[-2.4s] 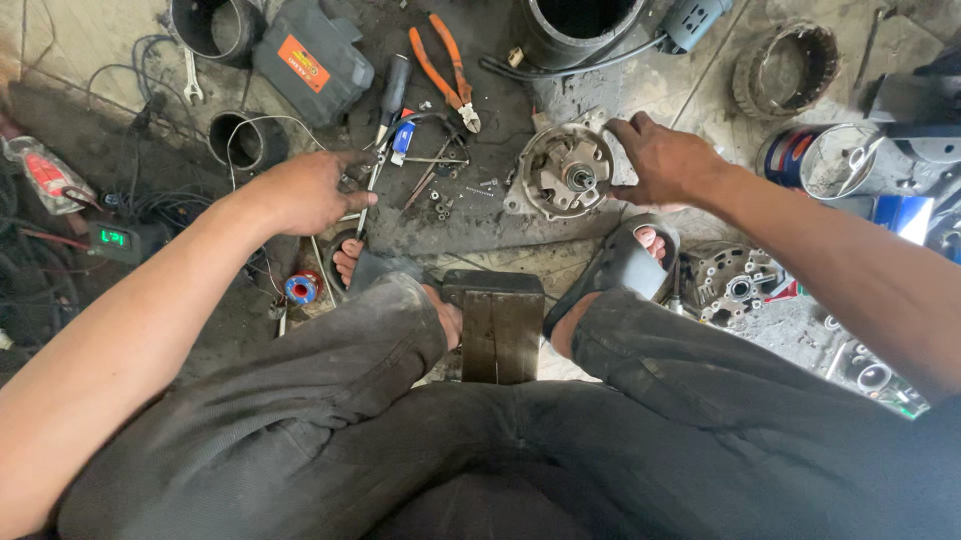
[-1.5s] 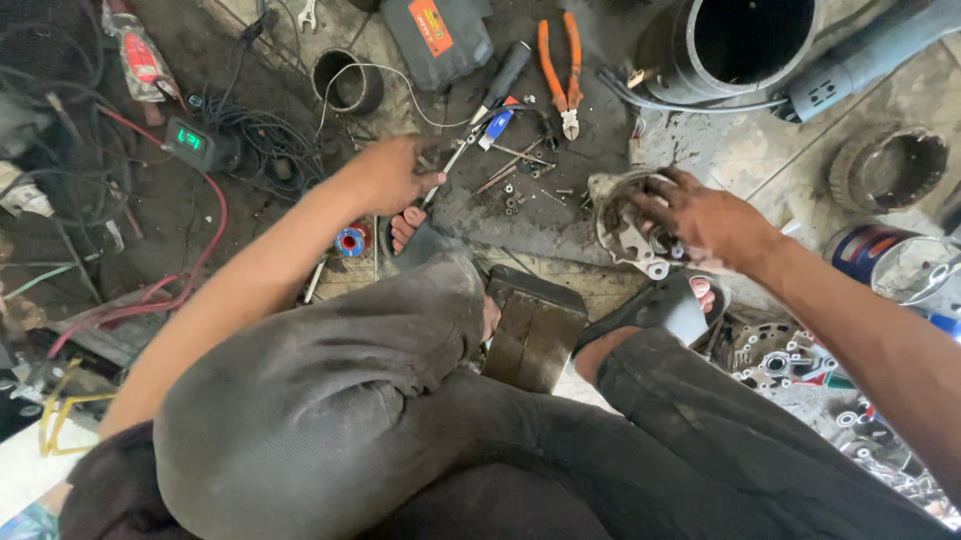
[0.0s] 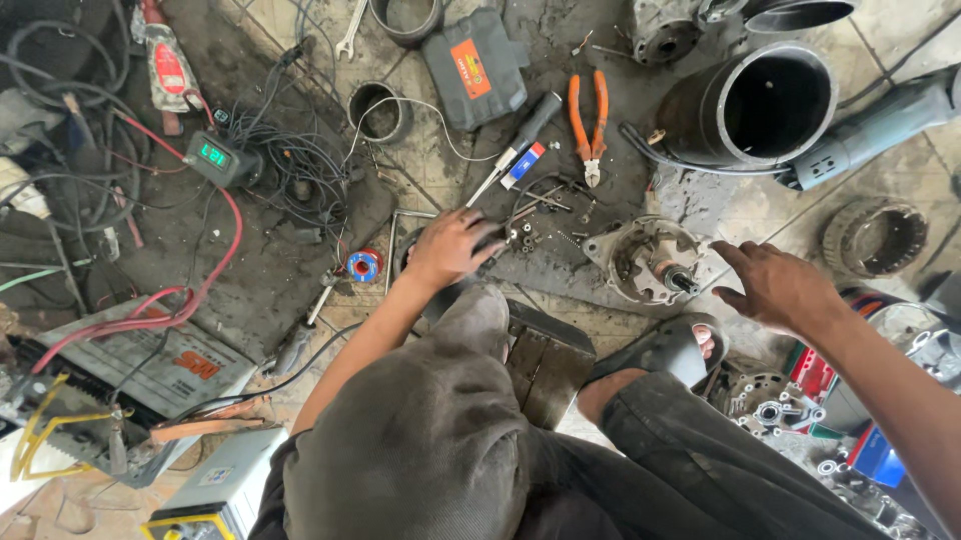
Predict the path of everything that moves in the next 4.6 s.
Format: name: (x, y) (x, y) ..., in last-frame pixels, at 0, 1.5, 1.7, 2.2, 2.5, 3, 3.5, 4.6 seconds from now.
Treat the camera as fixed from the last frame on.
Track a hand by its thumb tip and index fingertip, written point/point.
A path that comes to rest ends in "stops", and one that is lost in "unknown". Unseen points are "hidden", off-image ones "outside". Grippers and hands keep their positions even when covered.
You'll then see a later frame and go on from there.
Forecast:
alternator rear housing (grey cast metal cover): (766, 408) (766, 408) (766, 408) (766, 408) (766, 408) (741, 409) (813, 435) (625, 271)
left hand: (501, 248)/(496, 228) (432, 149)/(447, 135) (434, 92)/(440, 87) (491, 238)/(490, 207) (475, 204)/(464, 176) (480, 202)/(479, 164) (485, 195)/(492, 159) (609, 277)/(620, 209)
right hand: (716, 292)/(718, 240) (765, 296)/(779, 261) (769, 289)/(783, 254) (777, 282)/(791, 248) (783, 298)/(801, 253) (734, 459)/(760, 392) (787, 492)/(900, 439) (669, 377)/(731, 254)

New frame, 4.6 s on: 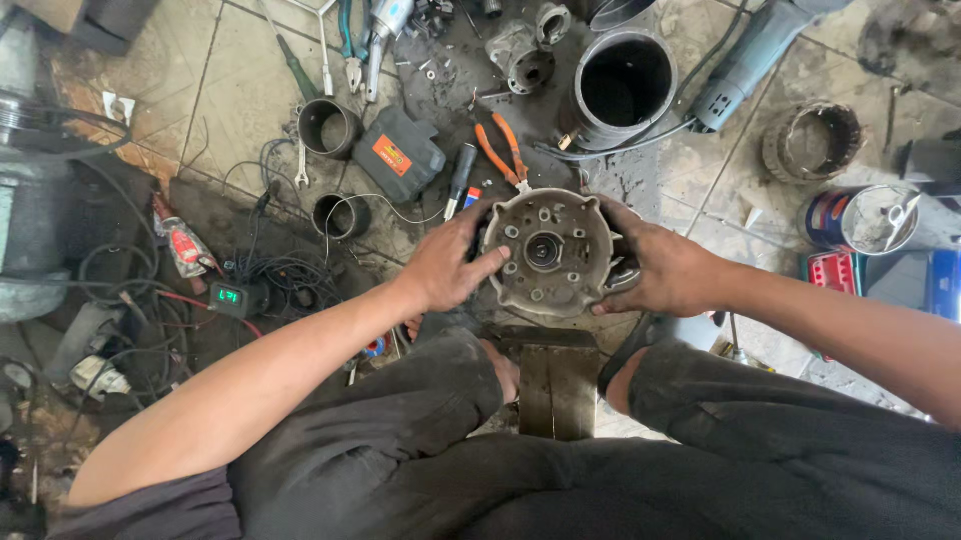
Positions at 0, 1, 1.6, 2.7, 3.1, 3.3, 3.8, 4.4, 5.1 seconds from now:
alternator rear housing (grey cast metal cover): (548, 252) (545, 244) (553, 278) (523, 265) (527, 274) (531, 274) (531, 274) (530, 272) (530, 258)
left hand: (505, 255)/(496, 201) (506, 249)/(487, 184) (514, 279)/(511, 203) (479, 254)/(477, 189) (490, 259)/(493, 199) (490, 266)/(496, 200) (498, 254)/(498, 208) (501, 265)/(500, 201) (480, 243)/(494, 224)
right hand: (596, 317)/(600, 196) (603, 263)/(624, 172) (589, 345)/(568, 321) (608, 263)/(614, 197) (578, 344)/(578, 205) (579, 345)/(577, 210) (586, 341)/(592, 215) (585, 336)/(583, 207) (592, 331)/(587, 190)

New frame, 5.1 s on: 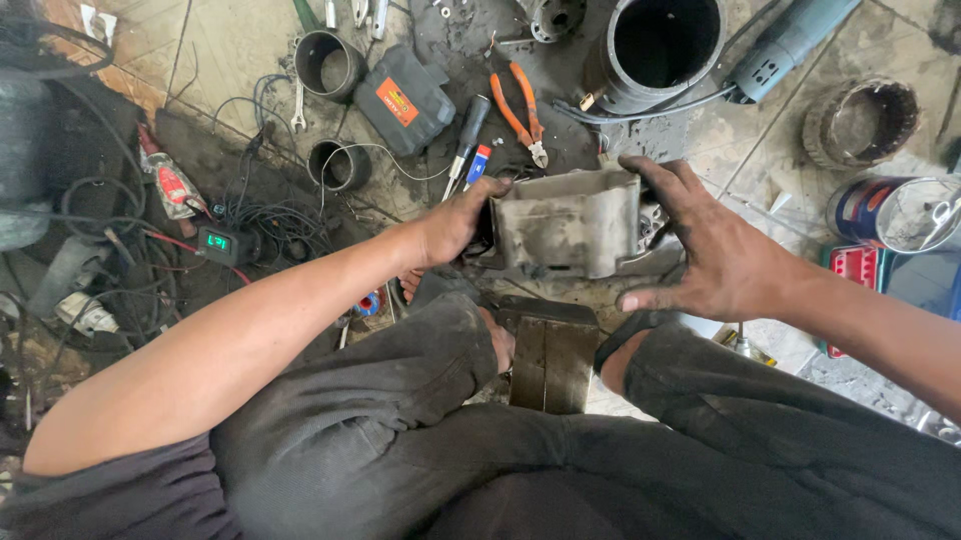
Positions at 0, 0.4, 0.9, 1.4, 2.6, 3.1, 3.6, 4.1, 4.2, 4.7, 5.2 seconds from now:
alternator rear housing (grey cast metal cover): (568, 225) (590, 207) (601, 215) (600, 216) (601, 218) (600, 232) (601, 230) (587, 230) (587, 228) (595, 233) (597, 237)
left hand: (503, 205)/(518, 186) (516, 174)/(526, 153) (559, 265)/(553, 195) (556, 261)/(551, 187) (527, 261)/(538, 159) (543, 299)/(573, 168) (537, 299)/(580, 160) (527, 296)/(588, 155) (527, 294)/(587, 155) (523, 304)/(600, 164) (521, 303)/(598, 168)
right hand: (617, 308)/(630, 155) (628, 267)/(647, 190) (641, 212)/(646, 201) (638, 217)/(654, 198) (620, 299)/(663, 139) (634, 298)/(664, 170) (640, 315)/(652, 185) (605, 317)/(590, 229) (601, 317)/(594, 220) (603, 338)/(606, 234) (618, 332)/(603, 242)

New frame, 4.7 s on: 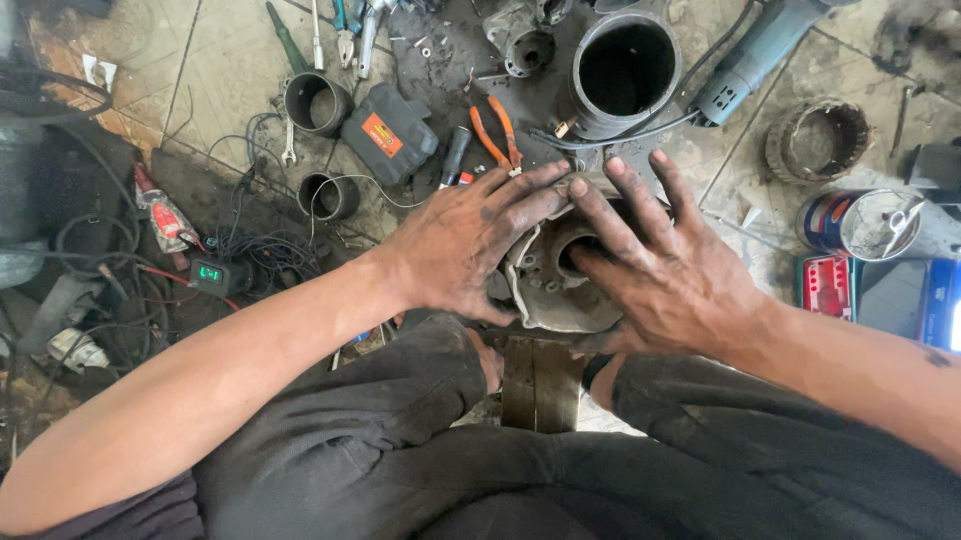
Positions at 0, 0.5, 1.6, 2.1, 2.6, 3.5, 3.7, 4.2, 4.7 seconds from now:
alternator rear housing (grey cast metal cover): (568, 255) (570, 259) (565, 260) (574, 249) (566, 246) (575, 253) (576, 254) (481, 247) (504, 217)
left hand: (505, 326)/(565, 190) (503, 326)/(564, 194) (497, 327)/(555, 195) (513, 326)/(531, 163) (497, 215)/(527, 255) (550, 289)/(548, 222) (551, 286)/(544, 222) (463, 248)/(440, 240) (477, 245)/(473, 253)
right hand: (583, 356)/(579, 255) (598, 350)/(576, 263) (607, 347)/(570, 248) (626, 343)/(576, 213) (604, 315)/(635, 174) (617, 237)/(631, 197) (619, 241)/(631, 195) (632, 280)/(644, 248) (658, 244)/(672, 223)

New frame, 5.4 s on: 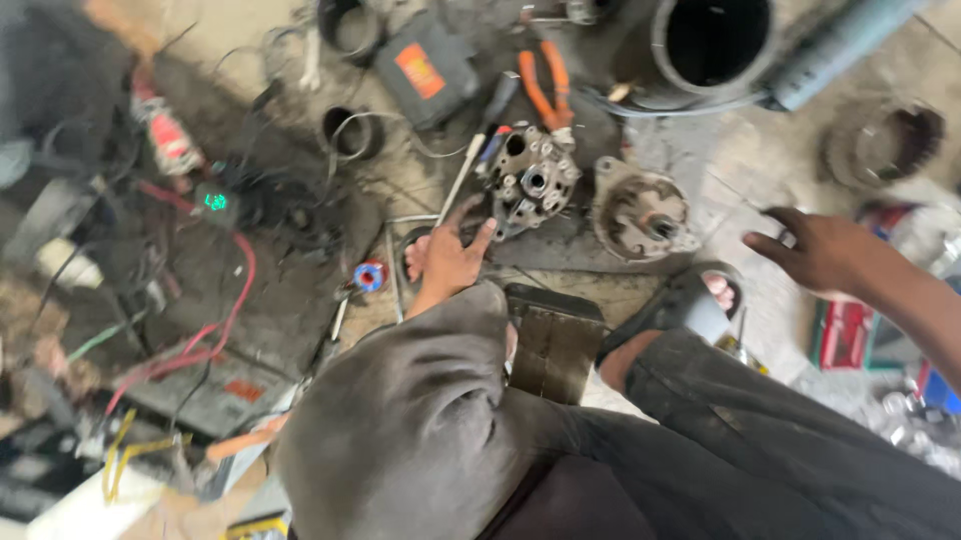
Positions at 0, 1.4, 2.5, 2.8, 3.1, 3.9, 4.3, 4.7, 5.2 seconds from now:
alternator rear housing (grey cast metal cover): (532, 181) (532, 181) (532, 181) (532, 181) (532, 181) (532, 181) (550, 179) (552, 178) (553, 218)
alternator rotor with shaft in front housing: (643, 214) (643, 214) (643, 214) (643, 214) (643, 214) (643, 214) (662, 215) (655, 221) (658, 206)
small wired connector: (662, 133) (662, 133) (662, 133) (665, 138) (668, 136) (707, 141) stops
left hand: (496, 220)/(481, 194) (528, 263)/(541, 216) (495, 225)/(485, 184) (523, 217)/(522, 171) (530, 208)/(527, 168) (517, 218)/(494, 173) (522, 223)/(493, 187) (531, 220)/(501, 178) (511, 243)/(506, 205)
right hand: (748, 241)/(774, 216) (667, 501)/(675, 502) (715, 160)/(716, 156) (643, 147)/(678, 141) (645, 157)/(685, 138) (692, 255)/(715, 220) (653, 263)/(703, 199) (682, 250)/(698, 210) (667, 248)/(676, 197)

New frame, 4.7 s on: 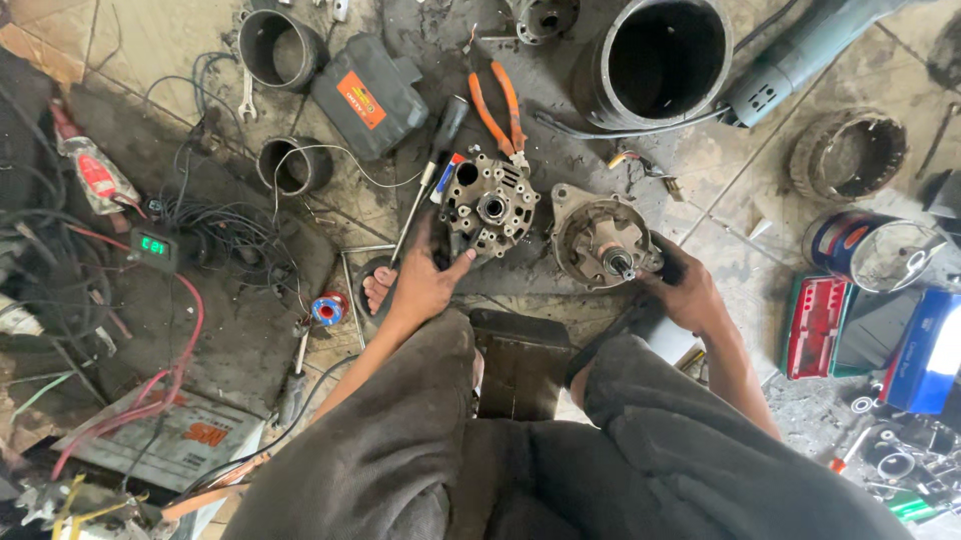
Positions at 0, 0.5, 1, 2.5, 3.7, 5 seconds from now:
alternator rear housing (grey cast metal cover): (491, 206) (495, 248) (493, 253) (492, 245) (487, 253) (485, 266)
alternator rotor with shaft in front housing: (605, 243) (600, 240) (594, 244) (628, 199) (627, 213) (624, 223)
left hand: (470, 253)/(436, 206) (449, 280)/(442, 238) (455, 289)/(450, 248) (444, 281)/(439, 252) stops
right hand: (633, 274)/(652, 228) (609, 288)/(615, 236) (645, 299)/(689, 231) (624, 228)/(644, 177) (623, 236)/(663, 183) (581, 311)/(612, 266)

